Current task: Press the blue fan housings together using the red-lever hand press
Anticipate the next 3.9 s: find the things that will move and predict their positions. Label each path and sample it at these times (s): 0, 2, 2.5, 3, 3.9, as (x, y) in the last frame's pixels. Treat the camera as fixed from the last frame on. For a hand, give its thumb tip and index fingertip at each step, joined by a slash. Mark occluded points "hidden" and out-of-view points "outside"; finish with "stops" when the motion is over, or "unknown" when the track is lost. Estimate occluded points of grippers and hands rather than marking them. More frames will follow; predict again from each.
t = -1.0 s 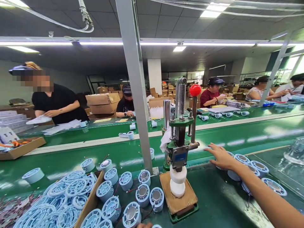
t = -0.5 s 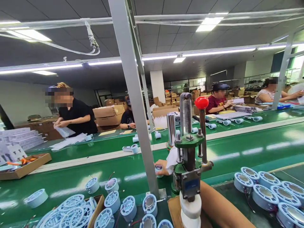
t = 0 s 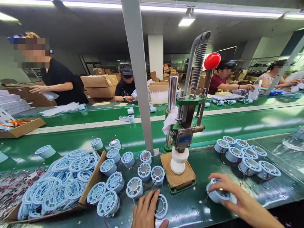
press lever with red knob: (207, 85) (197, 90) (226, 110) (217, 100) (195, 90)
blue fan housing: (218, 191) (165, 163) (178, 167) (179, 168) (180, 193)
left hand: (155, 218)/(159, 191) (174, 170)/(168, 155) (174, 168)/(169, 150) (158, 190)/(165, 173) unknown
right hand: (220, 195)/(210, 186) (214, 52)/(215, 30) (272, 84)/(245, 84) (245, 93)/(262, 53) (176, 199)/(187, 178)

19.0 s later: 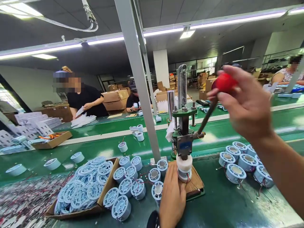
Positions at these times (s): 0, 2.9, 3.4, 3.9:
blue fan housing: (158, 191) (173, 212) (173, 212) (173, 202)

